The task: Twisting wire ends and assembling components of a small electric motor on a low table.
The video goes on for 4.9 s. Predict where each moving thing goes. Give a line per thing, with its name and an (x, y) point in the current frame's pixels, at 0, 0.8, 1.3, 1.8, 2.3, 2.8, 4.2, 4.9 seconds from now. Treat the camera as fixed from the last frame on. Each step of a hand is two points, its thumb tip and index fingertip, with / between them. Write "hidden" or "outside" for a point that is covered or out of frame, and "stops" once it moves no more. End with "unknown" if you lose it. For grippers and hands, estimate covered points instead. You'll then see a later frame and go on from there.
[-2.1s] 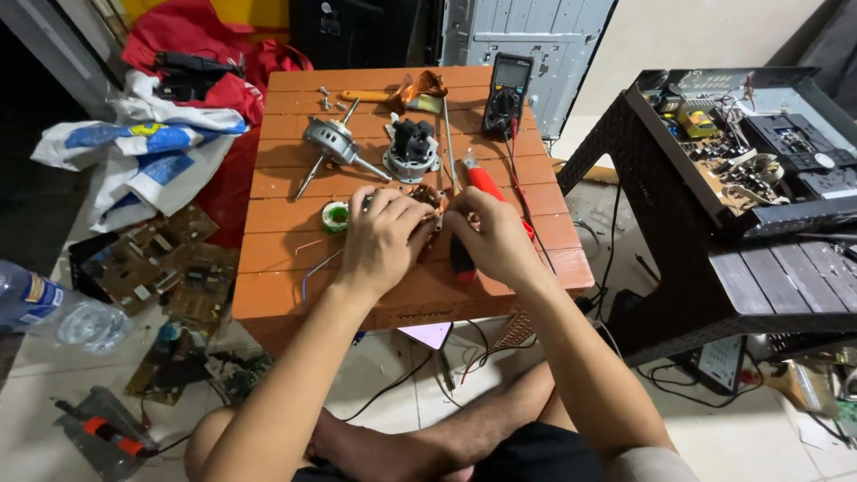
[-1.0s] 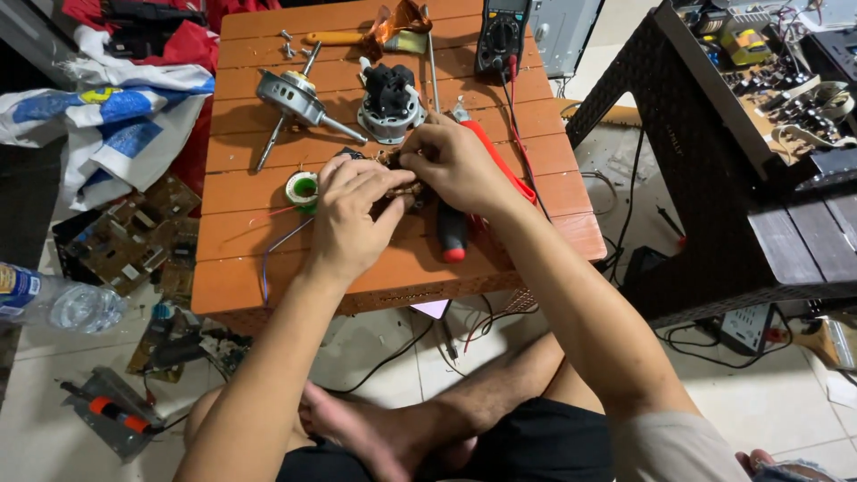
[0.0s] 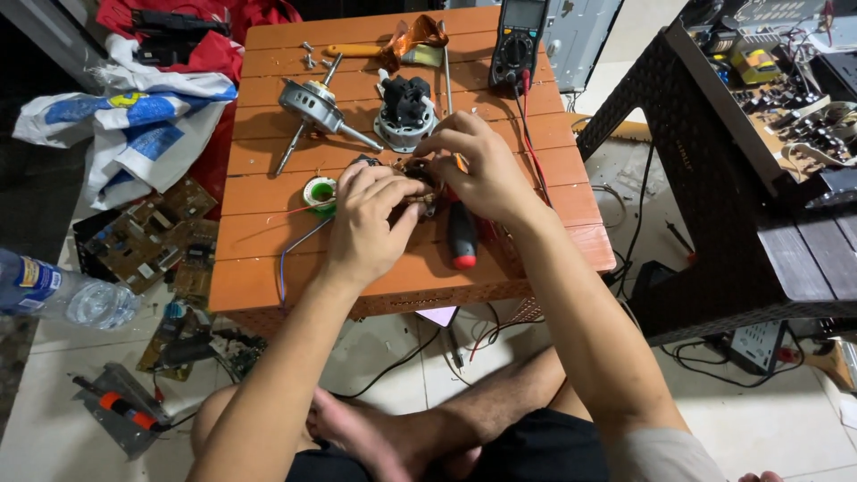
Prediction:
left hand: (421, 204)/(424, 188) (415, 185)/(410, 179) (415, 191)/(410, 184) (409, 186)/(407, 185) (413, 187)/(412, 176) (407, 185)/(412, 177) stops
right hand: (434, 164)/(418, 157) (415, 168)/(418, 170) (409, 178)/(406, 165) (416, 162)/(429, 165) (417, 161)/(429, 164) (415, 180)/(427, 172) (410, 178)/(420, 179) (412, 189)/(413, 189)

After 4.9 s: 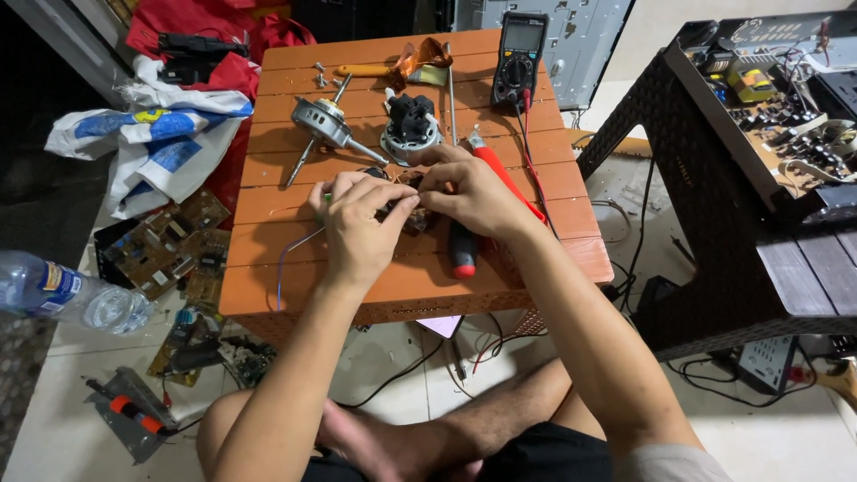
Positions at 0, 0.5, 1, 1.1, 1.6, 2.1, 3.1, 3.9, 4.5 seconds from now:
left hand: (414, 195)/(415, 192) (411, 202)/(409, 193) (408, 200)/(409, 187) (411, 196)/(409, 187) (408, 193)/(409, 188) (407, 189)/(408, 182) (402, 202)/(415, 193) (401, 203)/(412, 199) (415, 224)/(418, 220)
right hand: (420, 201)/(421, 201) (414, 205)/(425, 200) (418, 198)/(427, 197) (421, 194)/(427, 196) (428, 191)/(429, 195) (419, 193)/(424, 194) (432, 185)/(437, 187) (426, 195)/(429, 197) (428, 201)/(427, 204)

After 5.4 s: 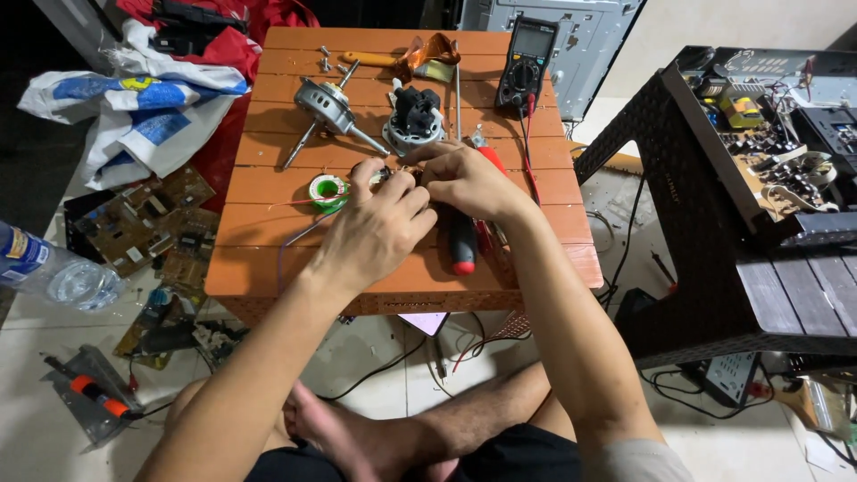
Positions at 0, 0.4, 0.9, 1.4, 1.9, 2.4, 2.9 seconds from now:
left hand: (425, 205)/(421, 217) (434, 204)/(424, 215) (423, 192)/(421, 188) (414, 184)/(406, 169) (413, 200)/(417, 195) (416, 202)/(417, 198) (420, 205)/(413, 199)
right hand: (431, 194)/(429, 199) (425, 189)/(426, 197) (419, 191)/(428, 201) (418, 195)/(421, 189) (411, 193)/(413, 172) (422, 182)/(417, 169) (423, 181)/(417, 167)

